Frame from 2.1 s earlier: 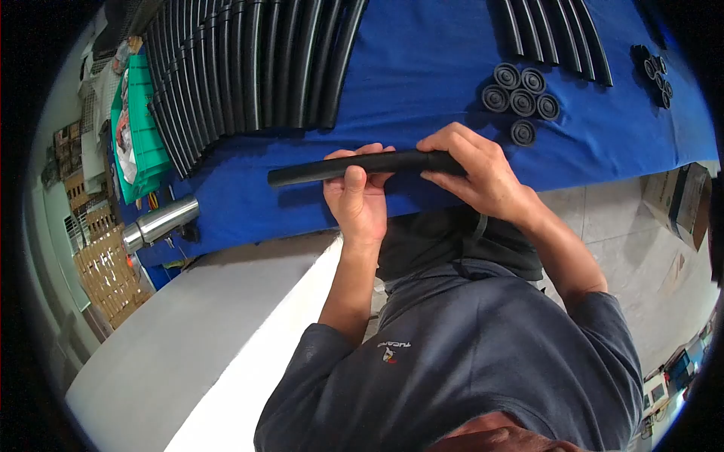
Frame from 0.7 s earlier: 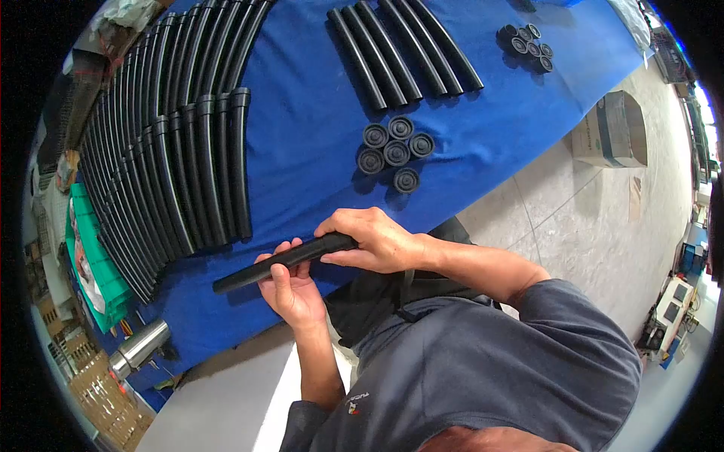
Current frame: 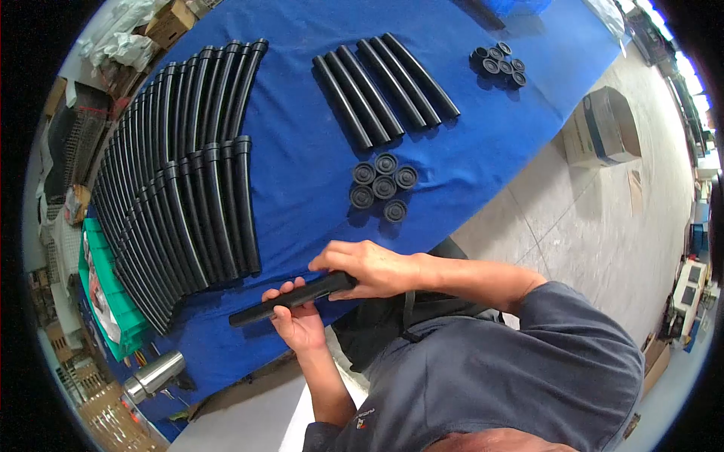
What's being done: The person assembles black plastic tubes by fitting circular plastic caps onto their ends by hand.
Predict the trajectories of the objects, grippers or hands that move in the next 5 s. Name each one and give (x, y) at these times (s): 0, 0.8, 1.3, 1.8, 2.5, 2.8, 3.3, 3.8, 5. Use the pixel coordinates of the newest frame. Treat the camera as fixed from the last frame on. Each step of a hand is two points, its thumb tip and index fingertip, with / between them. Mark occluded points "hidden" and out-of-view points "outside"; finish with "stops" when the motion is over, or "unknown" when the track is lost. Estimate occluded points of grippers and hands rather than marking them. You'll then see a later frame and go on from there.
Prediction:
black plastic tube with end cap: (290, 298) (286, 296) (291, 292) (284, 292) (288, 291) (291, 280) (297, 301) (126, 258) (140, 301)
left hand: (277, 312)/(269, 292) (276, 305)/(274, 289) (287, 305)/(270, 285) (281, 299)/(272, 281) (283, 296)/(275, 282) (330, 302)/(325, 288) (298, 311)/(289, 294) (136, 267)/(126, 268) (223, 172)/(219, 157)
right hand: (333, 297)/(316, 267) (329, 294)/(319, 273) (334, 292)/(332, 272) (321, 287)/(316, 264) (333, 284)/(326, 264) (335, 278)/(332, 261) (333, 287)/(320, 251) (326, 278)/(319, 248) (330, 284)/(329, 271)

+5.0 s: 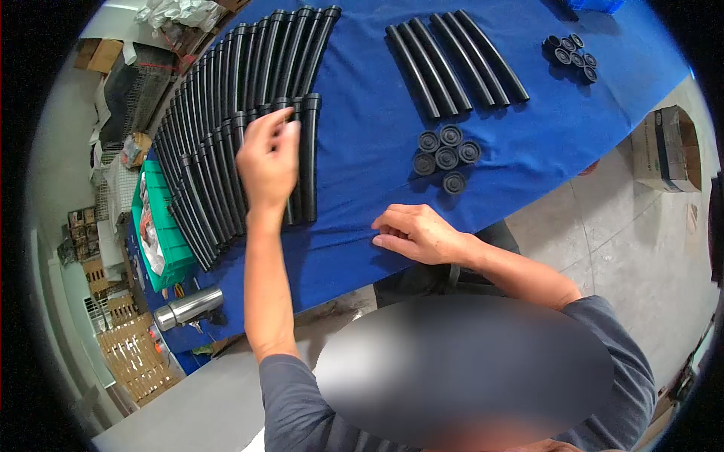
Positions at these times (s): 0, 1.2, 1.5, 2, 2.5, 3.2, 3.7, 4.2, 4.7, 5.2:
black plastic tube: (413, 70) (304, 166) (337, 259) (340, 247) (354, 248) (362, 243) (345, 247) (354, 241) (360, 253) (358, 251)
left hand: (290, 123)/(288, 109) (303, 163)/(298, 150) (331, 256)/(327, 246) (348, 254)/(346, 229) (354, 261)/(355, 234) (362, 254)/(353, 233) (313, 258)/(320, 249) (359, 248)/(348, 235) (362, 262)/(356, 245) (356, 263)/(346, 250)
right hand: (379, 242)/(381, 229) (383, 239)/(378, 217) (406, 222)/(378, 200) (407, 213)/(383, 193) (390, 241)/(375, 209) (386, 251)/(381, 214) (388, 249)/(372, 224) (387, 246)/(378, 223) (387, 253)/(373, 230) (386, 246)/(384, 230)

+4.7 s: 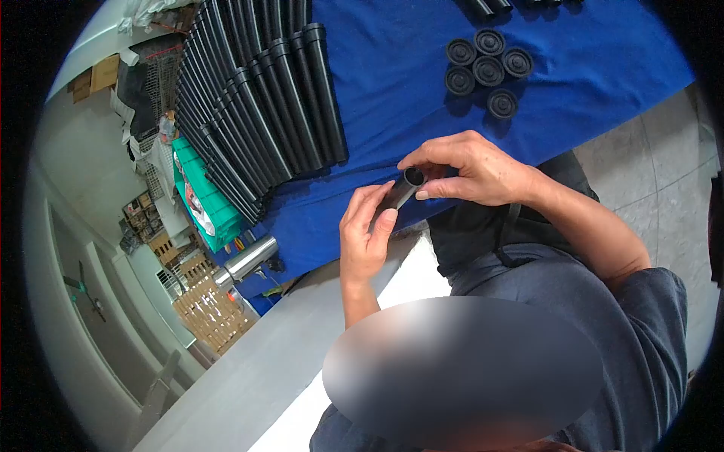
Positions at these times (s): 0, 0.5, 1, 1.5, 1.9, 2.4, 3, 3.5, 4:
black plastic tube: (394, 198) (392, 194) (385, 189) (395, 185) (385, 196) (370, 197) (368, 199) (348, 206) (345, 204)
round black plastic cap: (502, 104) (502, 104) (502, 104) (502, 104) (502, 104) (502, 104) (483, 134) (383, 117) (393, 126)
left hand: (397, 209)/(391, 186) (393, 207)/(382, 191) (399, 204)/(381, 186) (388, 199)/(372, 174) (379, 193)/(409, 174) (382, 204)/(373, 168) (376, 206)/(373, 173) (363, 204)/(355, 177) (359, 201)/(355, 174)
right hand: (422, 199)/(404, 170) (420, 191)/(418, 169) (420, 184)/(422, 168) (422, 186)/(407, 155) (419, 201)/(420, 170) (501, 136)/(532, 111) (477, 152)/(482, 113) (395, 132)/(368, 102) (399, 137)/(374, 114)

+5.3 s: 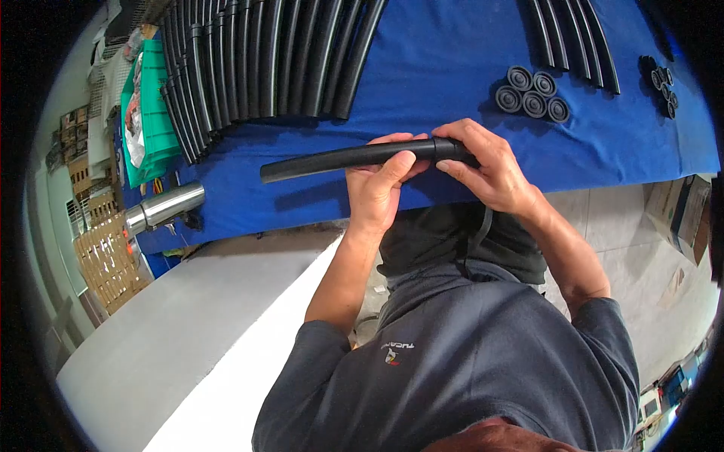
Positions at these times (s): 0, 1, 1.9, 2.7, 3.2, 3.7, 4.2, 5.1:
black plastic tube: (356, 157) (380, 154) (379, 152) (378, 153) (378, 156) (377, 158) (392, 152) (390, 153)
round black plastic cap: (450, 150) (473, 157) (471, 156) (469, 157) (469, 161) (467, 156) (472, 156) (463, 156)
left hand: (406, 152)/(407, 134) (375, 158)/(377, 136) (385, 158)/(380, 133) (383, 159)/(377, 136) (389, 162)/(381, 138) (383, 162)/(372, 134) (377, 165)/(377, 134) (375, 163)/(376, 136)
right hand: (443, 166)/(439, 133) (454, 169)/(456, 141) (448, 165)/(454, 137) (445, 165)/(451, 136) (448, 174)/(452, 147) stops

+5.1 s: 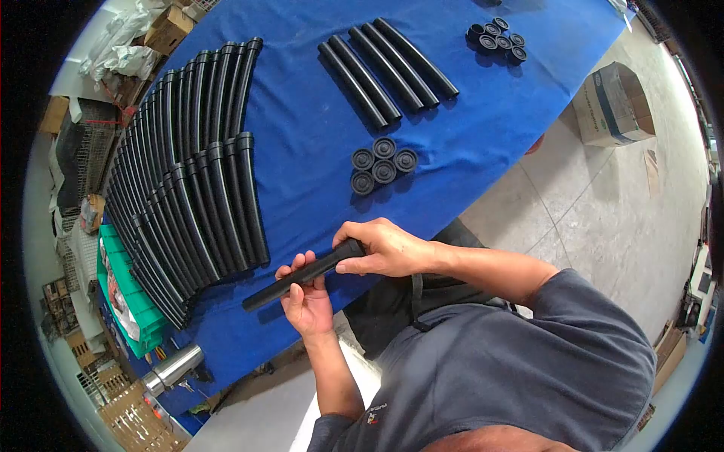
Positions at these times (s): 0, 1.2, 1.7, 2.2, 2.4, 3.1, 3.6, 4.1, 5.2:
black plastic tube: (299, 277) (297, 276) (295, 278) (292, 282) (294, 279) (292, 282) (289, 282) (290, 282) (315, 302)
left hand: (294, 288)/(286, 268) (296, 284)/(287, 266) (295, 287)/(287, 264) (294, 285)/(287, 268) (299, 284)/(290, 266) (298, 286)/(287, 269) (296, 284)/(287, 268) (297, 283)/(290, 267) (317, 317)/(303, 288)
right hand: (343, 269)/(339, 244) (342, 276)/(335, 251) (341, 274)/(338, 250) (340, 269)/(336, 248) (345, 267)/(337, 241) (342, 267)/(336, 246) (335, 270)/(325, 241) (338, 270)/(332, 247) (349, 278)/(337, 265)

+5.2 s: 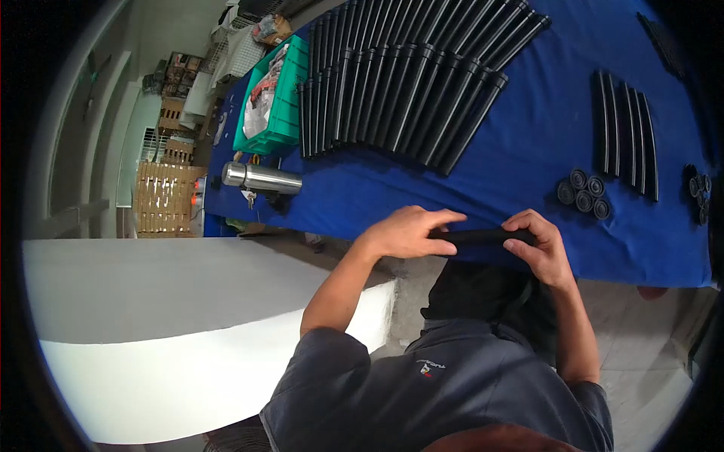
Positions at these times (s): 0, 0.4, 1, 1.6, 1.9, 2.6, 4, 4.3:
black plastic tube: (464, 237) (462, 241) (292, 103) (311, 114) (310, 113) (338, 109) (334, 117) (334, 117)
round black plastic cap: (526, 237) (520, 235) (287, 70) (303, 90) (303, 89) hidden (336, 82) (336, 82)
black plastic tube: (603, 121) (603, 121) (603, 121) (603, 121) (603, 121) (603, 121) (558, 95) (487, 111)
left hand: (453, 249)/(460, 220) (456, 256)/(472, 232) (305, 114)/(297, 108) (333, 92)/(323, 90) (332, 90)/(324, 89) (345, 80)/(329, 74) (564, 96)/(564, 91) (495, 115)/(497, 100)
right hand: (506, 246)/(508, 229) (506, 244)/(510, 229) (505, 236)/(507, 204) (510, 228)/(508, 208) (511, 228)/(508, 209) (508, 235)/(508, 218) (508, 239)/(507, 226) (508, 241)/(507, 228)

